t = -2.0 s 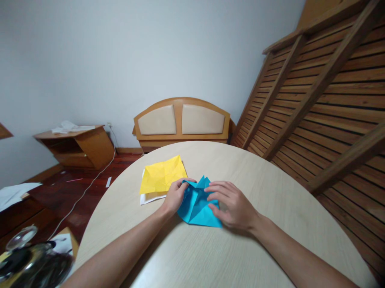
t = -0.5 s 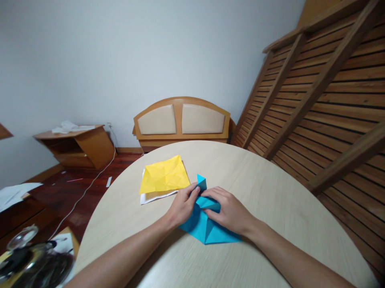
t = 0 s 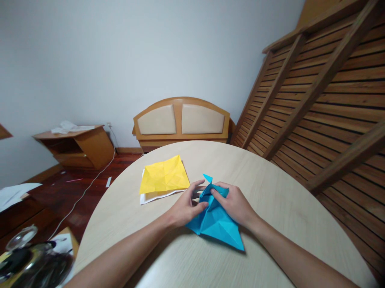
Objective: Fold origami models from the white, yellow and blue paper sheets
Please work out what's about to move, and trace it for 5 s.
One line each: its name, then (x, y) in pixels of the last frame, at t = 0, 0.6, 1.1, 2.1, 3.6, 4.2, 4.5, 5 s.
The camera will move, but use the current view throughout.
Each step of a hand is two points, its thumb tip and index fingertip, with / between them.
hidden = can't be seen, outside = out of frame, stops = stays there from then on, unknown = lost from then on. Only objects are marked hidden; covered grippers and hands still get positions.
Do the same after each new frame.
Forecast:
blue paper sheet: (215, 218) (206, 199) (206, 210) (190, 169) (144, 170) stops
white paper sheet: (150, 198) (150, 198) (150, 198) hidden (146, 187) (136, 186) stops
left hand: (210, 202)/(207, 181) (198, 183)/(198, 189) unknown
right hand: (210, 189)/(206, 190) (218, 177)/(215, 179) (213, 190)/(207, 184) (222, 171)/(221, 168) (213, 185)/(210, 181) (209, 196)/(209, 182) stops

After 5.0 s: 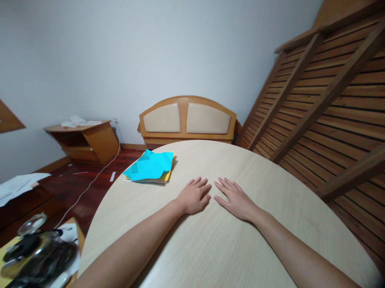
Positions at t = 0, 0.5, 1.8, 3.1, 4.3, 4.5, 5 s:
blue paper sheet: (150, 166) (147, 166) (209, 185) (214, 200) (215, 207) (215, 199) (210, 194)
left hand: (210, 197)/(212, 187) (172, 173)/(171, 167) (213, 200)/(212, 195) (211, 203)/(210, 186) (205, 216)/(213, 197) (202, 212)/(208, 194) (199, 218)/(203, 197)
right hand: (214, 197)/(214, 182) (215, 196)/(214, 183) (222, 192)/(219, 191) (211, 205)/(212, 184) (218, 210)/(214, 187) (225, 203)/(221, 187) (227, 227)/(217, 194)

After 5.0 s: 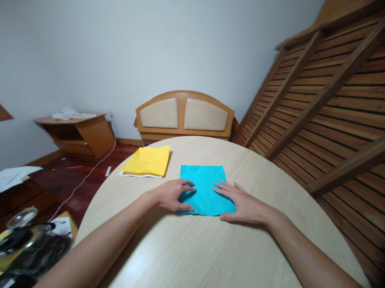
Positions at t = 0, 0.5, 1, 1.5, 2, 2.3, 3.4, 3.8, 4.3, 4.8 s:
blue paper sheet: (205, 189) (205, 189) (204, 182) (207, 178) (207, 179) (208, 170) (216, 187) (212, 191) (209, 198) (210, 199)
left hand: (193, 212)/(198, 192) (187, 220)/(197, 187) (187, 202)/(189, 191) (189, 183)/(187, 170) (190, 182)/(184, 166) (194, 179)/(186, 162) (189, 174)/(188, 178) (192, 178)/(189, 176) (192, 186)/(195, 182) (204, 205)/(205, 189)
right hand: (220, 221)/(212, 190) (226, 206)/(217, 193) (227, 187)/(228, 195) (229, 179)/(232, 188) (227, 179)/(225, 175) (232, 172)/(231, 166) (237, 173)/(231, 175) (231, 179)/(229, 175) (203, 202)/(202, 187) (215, 198)/(213, 183)

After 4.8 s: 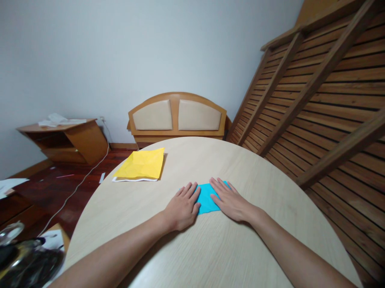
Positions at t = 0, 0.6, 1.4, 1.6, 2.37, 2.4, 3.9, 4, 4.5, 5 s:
blue paper sheet: (206, 198) (205, 197) (202, 197) (201, 194) (201, 184) (201, 184) (207, 183) (207, 188) (208, 199) (208, 210)
left hand: (200, 204)/(201, 189) (202, 205)/(201, 189) (199, 202)/(197, 199) (197, 200)/(197, 195) (196, 202)/(200, 197) (196, 202)/(200, 198) (196, 182)/(195, 184) (197, 181)/(196, 182) (192, 185)/(199, 185) (200, 188)/(201, 187)
right hand: (211, 196)/(209, 182) (205, 201)/(206, 185) (207, 200)/(202, 194) (209, 223)/(200, 192) (209, 197)/(207, 202) (209, 196)/(207, 202) (214, 183)/(210, 180) (214, 181)/(210, 180) (215, 182)/(209, 182) (209, 188)/(208, 188)

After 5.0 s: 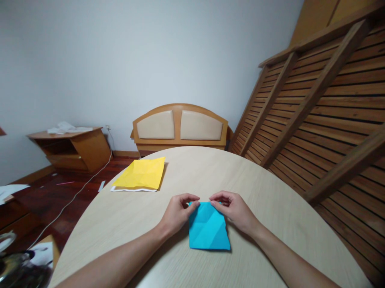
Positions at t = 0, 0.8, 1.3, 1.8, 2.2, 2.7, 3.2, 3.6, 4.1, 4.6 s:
blue paper sheet: (208, 226) (206, 228) (204, 219) (211, 216) (212, 218) (207, 228) (214, 223) (211, 213) (205, 209) (205, 209)
left hand: (200, 201)/(201, 200) (200, 201)/(203, 206) (197, 196)/(199, 198) (201, 202)/(201, 199) (198, 203)/(198, 199) (199, 202)/(199, 211) (202, 208)/(199, 216) (196, 204)/(192, 212) (192, 208)/(194, 199) (192, 213)/(198, 198)
right hand: (209, 201)/(208, 201) (210, 204)/(210, 199) (208, 206)/(204, 202) (211, 195)/(208, 194) (211, 197)/(208, 195) (206, 205)/(201, 202) (211, 196)/(209, 200) (217, 193)/(215, 190) (205, 234)/(198, 204) (211, 232)/(204, 201)

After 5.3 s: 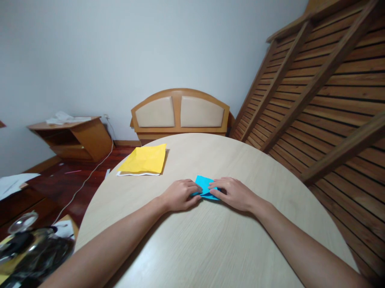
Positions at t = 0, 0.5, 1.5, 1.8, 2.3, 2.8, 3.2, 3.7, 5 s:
blue paper sheet: (206, 188) (206, 190) (201, 180) (198, 180) (198, 178) (199, 178) (197, 177) (197, 177) (208, 181)
left hand: (201, 198)/(203, 197) (199, 195)/(201, 196) (192, 181)/(193, 175) (187, 178)/(190, 160) (200, 192)/(198, 194) (198, 192)/(203, 189) (199, 193)/(204, 190) (198, 190)/(203, 189) (201, 185)/(201, 186)
right hand: (209, 192)/(208, 194) (207, 196)/(202, 195) (210, 208)/(201, 188) (209, 203)/(202, 187) (212, 184)/(208, 177) (213, 179)/(209, 174) (203, 202)/(199, 183) (214, 190)/(213, 172) (212, 180)/(210, 180)

